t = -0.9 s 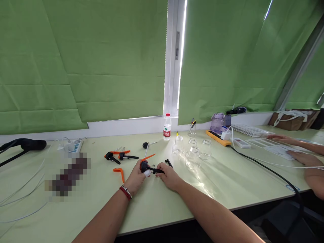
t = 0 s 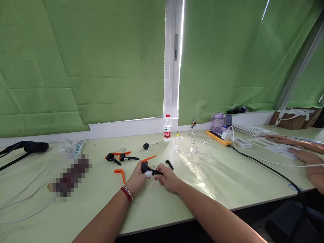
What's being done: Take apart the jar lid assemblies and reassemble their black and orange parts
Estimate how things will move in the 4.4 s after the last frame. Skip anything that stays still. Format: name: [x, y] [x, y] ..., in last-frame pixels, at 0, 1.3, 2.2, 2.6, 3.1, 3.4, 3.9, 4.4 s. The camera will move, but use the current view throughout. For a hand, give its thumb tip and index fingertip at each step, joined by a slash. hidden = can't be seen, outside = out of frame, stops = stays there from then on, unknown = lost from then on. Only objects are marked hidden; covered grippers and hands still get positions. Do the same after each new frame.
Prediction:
black lid assembly with orange lever and metal rod: [145, 167] [153, 169] [143, 164] [143, 171] [147, 177] [147, 177] stops
black plastic handle: [158, 173] [158, 183] [144, 171] [138, 166] [146, 171] [147, 171] stops
left hand: [152, 172]/[149, 163] [159, 187]/[153, 155] [146, 170]/[141, 150] [140, 161]/[146, 156] [148, 164]/[152, 164] [150, 164]/[155, 169] [152, 164]/[157, 171] [152, 165]/[158, 171]
right hand: [156, 177]/[158, 174] [153, 175]/[152, 178] [156, 168]/[155, 164] [157, 167]/[155, 169] [155, 165]/[155, 165] [151, 167]/[149, 166] [152, 171]/[152, 171] [151, 171]/[151, 172]

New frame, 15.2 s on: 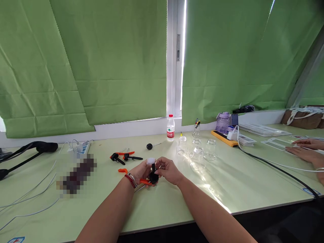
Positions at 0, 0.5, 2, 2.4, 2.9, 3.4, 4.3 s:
black lid assembly with orange lever and metal rod: [153, 178] [153, 176] [160, 173] [158, 173] [139, 156] [148, 173] [153, 179]
black plastic handle: [153, 168] [151, 166] [162, 178] [160, 179] [152, 172] [144, 164] [153, 169]
left hand: [155, 161]/[159, 172] [154, 158]/[159, 170] [166, 186]/[164, 161] [161, 186]/[163, 160] [143, 157]/[139, 146] [145, 157]/[151, 162] [155, 161]/[161, 171]

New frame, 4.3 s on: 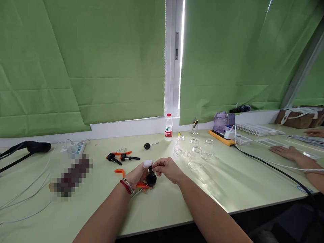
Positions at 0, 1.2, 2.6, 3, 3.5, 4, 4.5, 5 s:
right hand: [154, 169]/[153, 168] [153, 174]/[154, 173] [153, 174]/[154, 171] [152, 175]/[152, 170] stops

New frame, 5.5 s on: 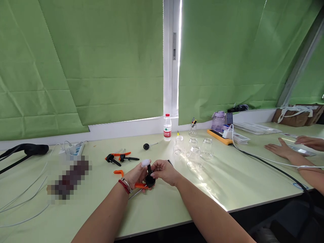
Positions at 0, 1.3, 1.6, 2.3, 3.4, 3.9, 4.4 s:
black lid assembly with orange lever and metal rod: [150, 180] [146, 165] [141, 162] [133, 156] [132, 159] stops
black plastic handle: [149, 169] [142, 177] [142, 170] [142, 160] [142, 164] stops
orange L-shaped lever: [121, 172] [121, 172] [121, 172] [121, 172] [118, 178] [123, 178] [137, 182]
left hand: [151, 160]/[157, 173] [145, 162]/[146, 160] unknown
right hand: [151, 177]/[153, 170] [158, 163]/[159, 164] [160, 157]/[161, 158] [159, 161]/[160, 162] [152, 165]/[154, 163] [144, 150]/[145, 147] [145, 153]/[144, 150]

